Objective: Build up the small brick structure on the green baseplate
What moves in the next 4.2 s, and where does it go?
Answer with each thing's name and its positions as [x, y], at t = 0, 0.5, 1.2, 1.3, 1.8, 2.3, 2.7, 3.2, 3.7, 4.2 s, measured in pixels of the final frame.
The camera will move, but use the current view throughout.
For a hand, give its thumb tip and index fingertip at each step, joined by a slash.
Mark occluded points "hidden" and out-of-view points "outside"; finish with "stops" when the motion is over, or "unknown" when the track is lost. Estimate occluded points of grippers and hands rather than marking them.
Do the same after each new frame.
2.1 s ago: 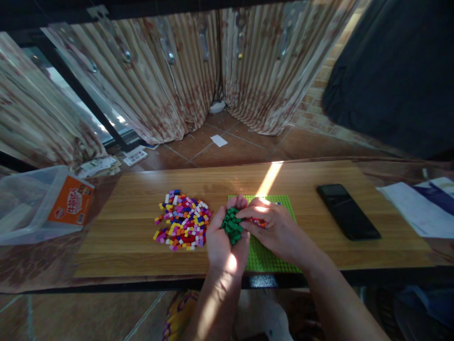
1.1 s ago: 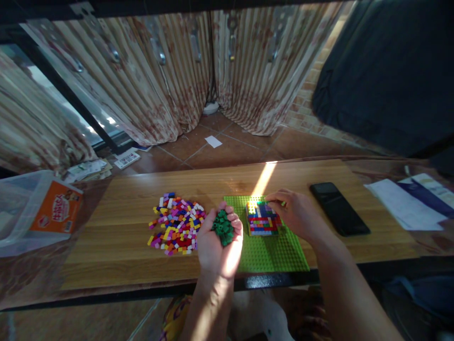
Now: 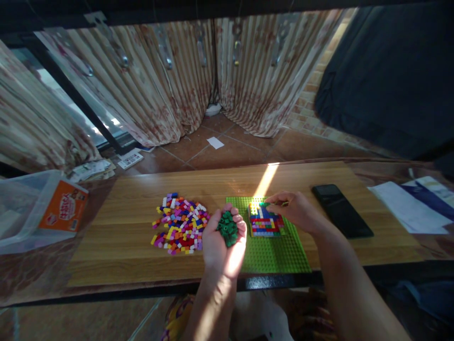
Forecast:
small green brick: hidden hidden hidden hidden hidden [237, 220] [276, 200] [271, 203] stops
left hand: [224, 211]/[228, 208] [219, 209]/[228, 202] [213, 210]/[224, 202] [215, 210]/[224, 201] [214, 209]/[222, 201] [214, 210]/[221, 203] [216, 211]/[220, 205] stops
right hand: [267, 209]/[265, 206] [259, 217]/[255, 213] [232, 237]/[226, 231] [232, 237]/[225, 231] [237, 235]/[230, 236] [243, 223]/[235, 223] [280, 201]/[273, 200] [276, 205]/[266, 196] [274, 206]/[264, 197] [272, 206]/[264, 200]

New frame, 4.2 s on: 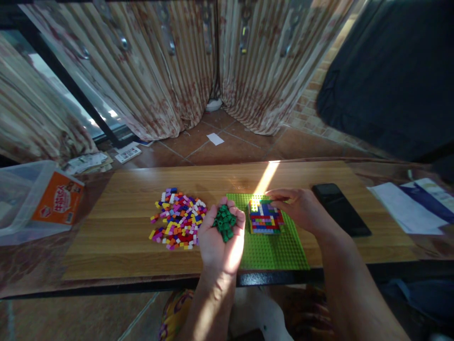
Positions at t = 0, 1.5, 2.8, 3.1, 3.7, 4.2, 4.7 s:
small green brick: hidden hidden [278, 192] [287, 194] [275, 201] stops
left hand: [218, 207]/[223, 202] [221, 205]/[232, 198] [220, 205]/[227, 200] [220, 205]/[229, 200] stops
right hand: [272, 203]/[265, 197] [233, 226]/[226, 229] [276, 197]/[277, 194] [287, 197]/[283, 190] [276, 204]/[272, 202] stops

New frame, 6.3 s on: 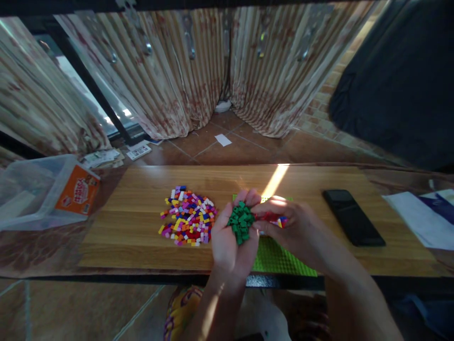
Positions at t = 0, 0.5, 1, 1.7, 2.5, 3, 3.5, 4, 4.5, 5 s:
small green brick: hidden [269, 204] [289, 202] [283, 205] hidden hidden hidden hidden hidden hidden
small green brick: hidden hidden hidden hidden hidden hidden [251, 205] [251, 207] [274, 193] [269, 204]
left hand: [232, 204]/[243, 194] [227, 205]/[237, 196] [227, 205]/[236, 195] [228, 204]/[238, 196] [231, 203]/[242, 195] [233, 205]/[244, 196] [241, 206]/[247, 208] [252, 205]/[253, 215] [245, 206]/[248, 213] [238, 205]/[241, 211]
right hand: [255, 223]/[248, 222] [271, 210]/[268, 207] [293, 206]/[286, 201] [285, 208]/[281, 205] [291, 200]/[290, 192] [251, 220]/[239, 218] [256, 210]/[252, 206] [255, 211]/[247, 208] [279, 196]/[276, 196] [273, 206]/[271, 208]

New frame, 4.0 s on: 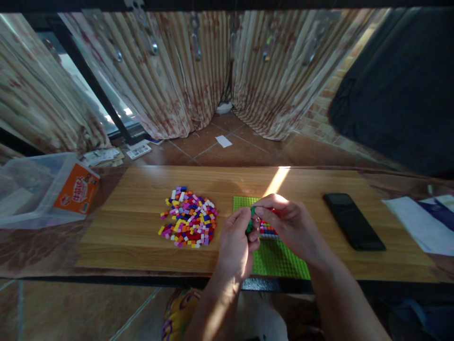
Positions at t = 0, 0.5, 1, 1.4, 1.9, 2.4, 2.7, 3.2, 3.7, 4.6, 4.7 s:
handful of green bricks: [250, 226] [243, 226] [238, 225] [238, 225] [247, 226] [254, 230] [252, 230] [247, 229] [247, 229] [245, 226] [245, 226]
small green brick: [253, 209] [276, 196] [271, 207] [269, 207] [268, 207] [259, 212] [269, 207] [271, 206] [269, 206] hidden hidden
left hand: [254, 207]/[255, 218] [247, 208]/[250, 215] [240, 207]/[243, 213] [240, 207]/[243, 213] [248, 210]/[254, 217] [258, 212]/[262, 218] [255, 211]/[261, 216] [249, 211]/[258, 214] [250, 210]/[257, 214] [238, 208]/[250, 202] [239, 208]/[251, 202]
right hand: [257, 213]/[249, 210] [281, 198]/[279, 199] [274, 209]/[272, 210] [273, 209]/[272, 209] [271, 208]/[271, 211] [264, 217]/[254, 212] [275, 210]/[271, 208] [275, 209]/[274, 209] [273, 209]/[274, 207] [267, 218]/[259, 214] [257, 223]/[251, 217]

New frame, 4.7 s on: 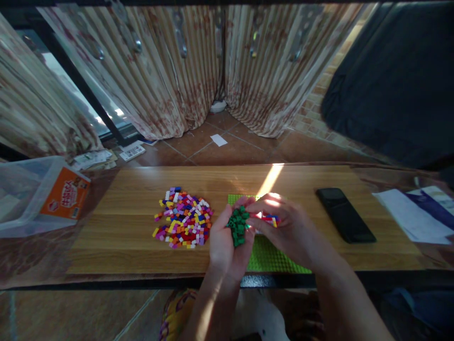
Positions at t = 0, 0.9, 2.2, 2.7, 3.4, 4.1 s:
small green brick: hidden hidden [282, 198] [269, 204] [268, 204] hidden
right hand: [250, 221]/[244, 215] [255, 215]/[243, 209] [284, 200]/[281, 198] [271, 207]/[270, 205] [270, 208]/[271, 207] [261, 216]/[250, 212]

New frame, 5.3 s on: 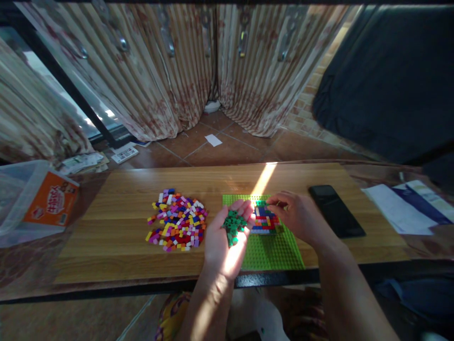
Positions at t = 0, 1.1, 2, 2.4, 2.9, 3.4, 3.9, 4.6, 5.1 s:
small green brick: hidden hidden hidden hidden hidden [279, 198] [270, 204] stops
right hand: [271, 207]/[267, 207] [266, 203]/[267, 199] [271, 194]/[268, 197] [255, 217]/[251, 215] [245, 223]/[242, 225] [281, 202]/[282, 200] [274, 205]/[270, 206] stops

